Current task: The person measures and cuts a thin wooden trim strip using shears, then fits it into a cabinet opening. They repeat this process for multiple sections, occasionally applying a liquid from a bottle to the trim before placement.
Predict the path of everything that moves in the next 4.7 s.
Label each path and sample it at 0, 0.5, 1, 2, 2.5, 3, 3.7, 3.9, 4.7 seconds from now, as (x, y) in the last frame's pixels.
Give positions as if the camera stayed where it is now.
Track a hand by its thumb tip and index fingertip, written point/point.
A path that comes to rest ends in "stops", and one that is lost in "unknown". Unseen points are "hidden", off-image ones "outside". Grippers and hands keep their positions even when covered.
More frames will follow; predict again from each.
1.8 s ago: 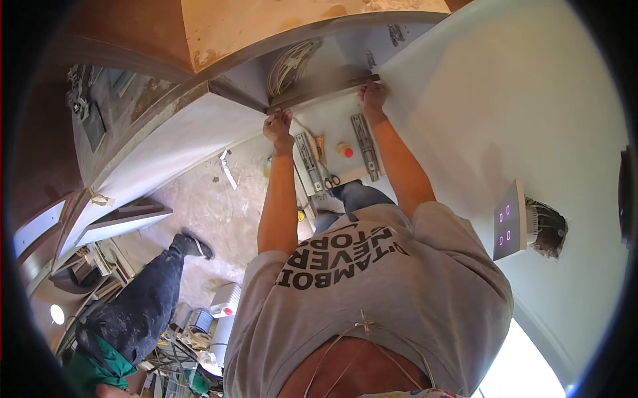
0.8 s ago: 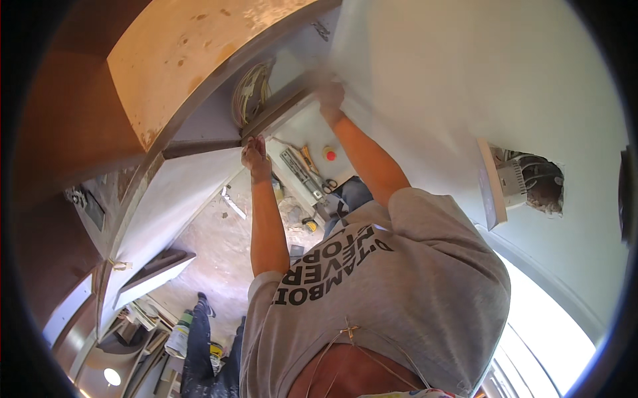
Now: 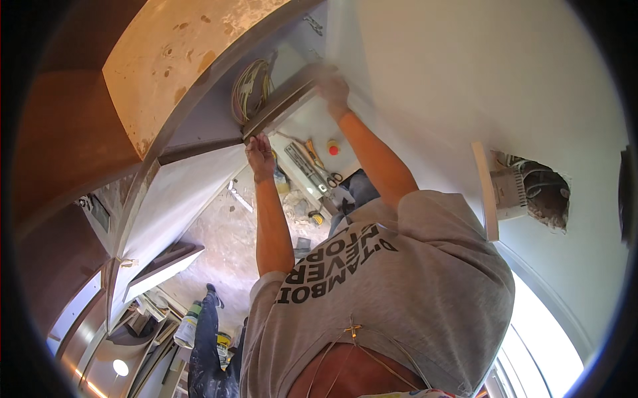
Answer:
thin brown wooden trim strip: (287, 104) (287, 132) (276, 201) (285, 298) (277, 334) (279, 371) (285, 381) stops
black-handled shears: (330, 176) (330, 176) (331, 173) (333, 167) (317, 258) (301, 344) (300, 348) (301, 350) (301, 340)
left hand: (251, 139)/(255, 137) (257, 173)/(260, 167) (284, 205)/(290, 189) (288, 297)/(285, 294) (278, 331)/(276, 329) (280, 370)/(277, 368) (284, 380)/(283, 378) stops
right hand: (322, 76)/(324, 78) (316, 108)/(318, 108) (289, 181)/(291, 180) (337, 177)/(343, 170) (320, 265)/(317, 259) (317, 362)/(309, 341) (316, 360)/(313, 352) (317, 362)/(313, 355) (317, 354)/(311, 345)

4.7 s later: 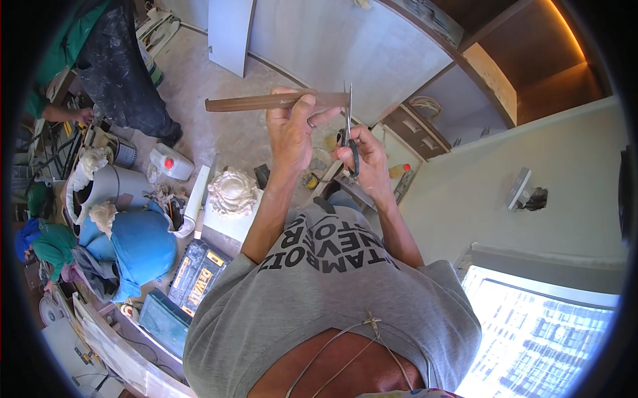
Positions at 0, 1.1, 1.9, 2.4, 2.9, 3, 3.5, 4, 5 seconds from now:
thin brown wooden trim strip: (279, 100) (285, 105) (282, 104) (294, 120) (282, 139) (292, 132) (363, 132) (412, 141) (420, 136)
black-handled shears: (348, 132) (355, 135) (356, 131) (277, 200) hidden hidden hidden hidden hidden
left hand: (310, 97)/(303, 98) (320, 102)/(312, 102) (311, 101)/(306, 102) (333, 129)/(329, 125) (298, 137)/(297, 134) (306, 133)/(305, 132) (374, 139)/(373, 138) (395, 141)/(394, 151) (413, 127)/(414, 127)
right hand: (335, 151)/(343, 145) (339, 154)/(348, 151) (341, 143)/(345, 147) (285, 204)/(283, 193) (264, 204)/(261, 196) (276, 192)/(272, 186) (391, 152)/(389, 148) (437, 153)/(434, 154) (441, 158)/(440, 160)

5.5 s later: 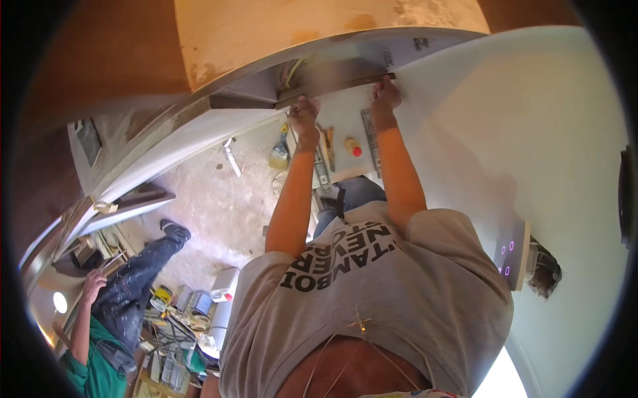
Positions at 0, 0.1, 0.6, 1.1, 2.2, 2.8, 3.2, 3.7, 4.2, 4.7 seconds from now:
thin brown wooden trim strip: (336, 88) (334, 88) (334, 88) (334, 88) (335, 87) (336, 86) (336, 86) (335, 86) (335, 86) (317, 122)
left hand: (304, 97)/(304, 100) (299, 99)/(301, 102) (292, 101)/(296, 106) (289, 101)/(291, 108) (283, 101)/(288, 107) (283, 101)/(287, 107) (283, 100)/(286, 106) (283, 100)/(286, 106) (285, 100)/(287, 107) (278, 153)/(281, 154)
right hand: (386, 77)/(387, 83) (388, 76)/(387, 82) (387, 76)/(388, 82) (387, 76)/(388, 81) (385, 75)/(387, 79) (376, 78)/(379, 84) (374, 78)/(376, 83) (373, 77)/(377, 82) (364, 78)/(368, 82) (347, 106)/(349, 109)

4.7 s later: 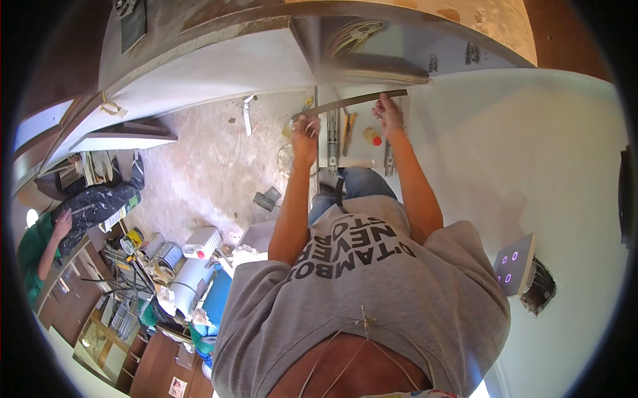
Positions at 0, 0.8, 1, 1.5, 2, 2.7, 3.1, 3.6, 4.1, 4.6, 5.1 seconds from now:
thin brown wooden trim strip: (349, 101) (283, 169) (269, 207) (245, 287) (248, 303) (238, 302) (238, 310) (245, 315) (247, 320) (243, 316) (249, 322)
left hand: (302, 119)/(304, 120) (261, 210)/(248, 207) (272, 236)/(255, 232) (251, 296)/(257, 285) (253, 311)/(258, 301) (245, 313)/(247, 303) (244, 316)/(245, 305) (234, 317)/(238, 309) (234, 321)/(238, 314) stops
right hand: (381, 96)/(382, 99) (298, 153)/(303, 151) (271, 199)/(275, 194) (231, 278)/(231, 274) (204, 290)/(208, 286) (215, 293)/(214, 289) (219, 307)/(212, 302) (226, 313)/(222, 310) (223, 318)/(221, 313) (225, 310)/(221, 306) (222, 322)/(218, 318)

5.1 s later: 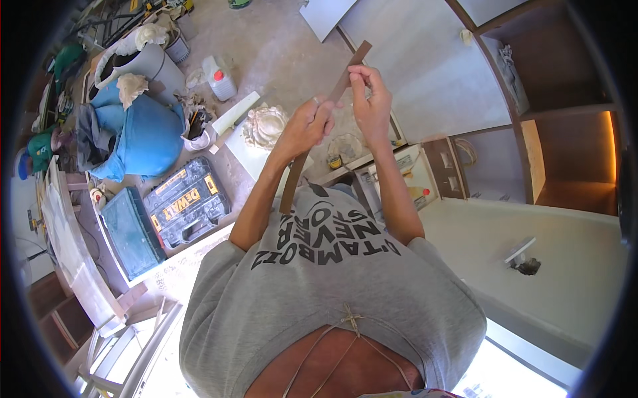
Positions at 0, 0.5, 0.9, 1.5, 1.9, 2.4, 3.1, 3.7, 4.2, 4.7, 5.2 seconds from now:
left hand: (330, 103)/(338, 108) (328, 104)/(337, 108) (329, 106)/(338, 111) (328, 106)/(337, 111) (327, 110)/(336, 117) (325, 107)/(334, 115) (322, 113)/(333, 117) (321, 116)/(331, 122) (328, 110)/(336, 114) stops
right hand: (354, 80)/(352, 76) (348, 82)/(345, 80) (359, 73)/(354, 70) (352, 82)/(348, 81) (366, 71)/(361, 67) (360, 80)/(354, 78) (352, 78)/(366, 69) (358, 70)/(360, 68) (358, 75)/(357, 71) (351, 89)/(351, 80) (348, 87)/(345, 85)

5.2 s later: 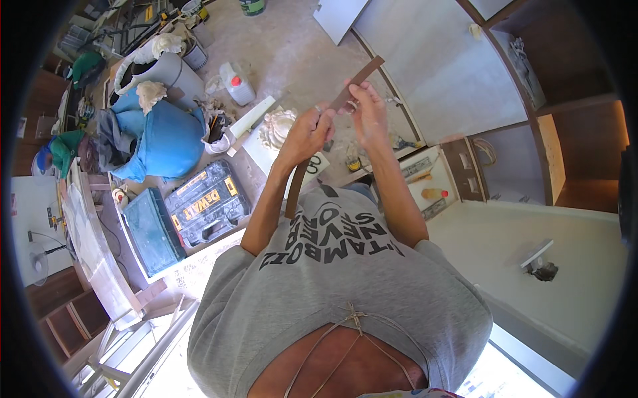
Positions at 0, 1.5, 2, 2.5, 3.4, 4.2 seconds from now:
thin brown wooden trim strip: (319, 124) (367, 102) (368, 86) (353, 88) (346, 84) (348, 90)
left hand: (332, 111)/(338, 117) (320, 142)/(328, 150) (321, 131)/(328, 139) stops
right hand: (353, 87)/(350, 85) (391, 80)/(384, 80) (337, 121)/(325, 124) (340, 124)/(333, 122) (337, 123)/(331, 123) (333, 124)/(326, 124)

